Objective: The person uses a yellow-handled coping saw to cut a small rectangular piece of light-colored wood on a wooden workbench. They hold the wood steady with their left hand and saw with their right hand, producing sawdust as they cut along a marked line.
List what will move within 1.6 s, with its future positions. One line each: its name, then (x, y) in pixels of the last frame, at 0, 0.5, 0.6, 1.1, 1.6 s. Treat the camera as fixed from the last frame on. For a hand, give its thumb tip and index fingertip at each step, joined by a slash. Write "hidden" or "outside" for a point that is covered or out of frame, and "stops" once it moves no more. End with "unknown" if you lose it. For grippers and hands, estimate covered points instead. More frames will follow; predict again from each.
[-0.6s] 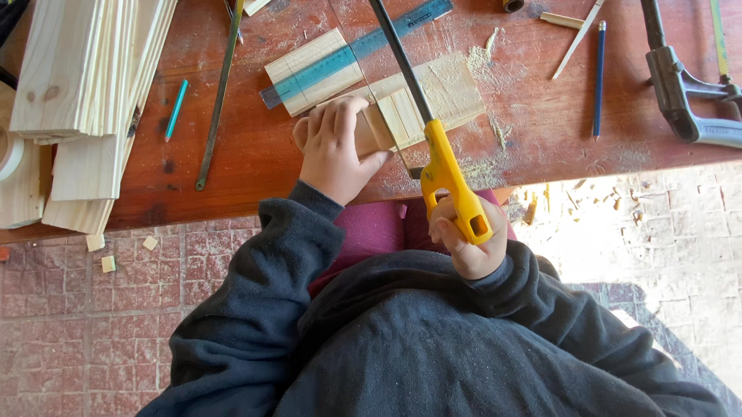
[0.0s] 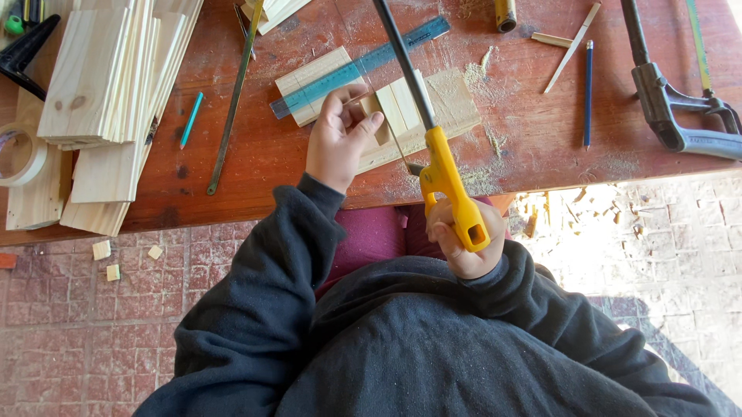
yellow-handled coping saw: (438, 148) (435, 157) (439, 157) (469, 148) (468, 141)
small rectangular piece of light wood: (392, 110) (383, 109) (380, 116) (388, 128) (392, 118)
left hand: (377, 115)/(364, 92) (378, 115)/(365, 112) (374, 113)/(363, 112) (386, 158)/(370, 124) (386, 148)/(367, 118)
right hand: (438, 237)/(437, 224) (440, 238)/(442, 228) (446, 241)/(445, 231) (467, 238)/(465, 225) (473, 226)/(477, 218)

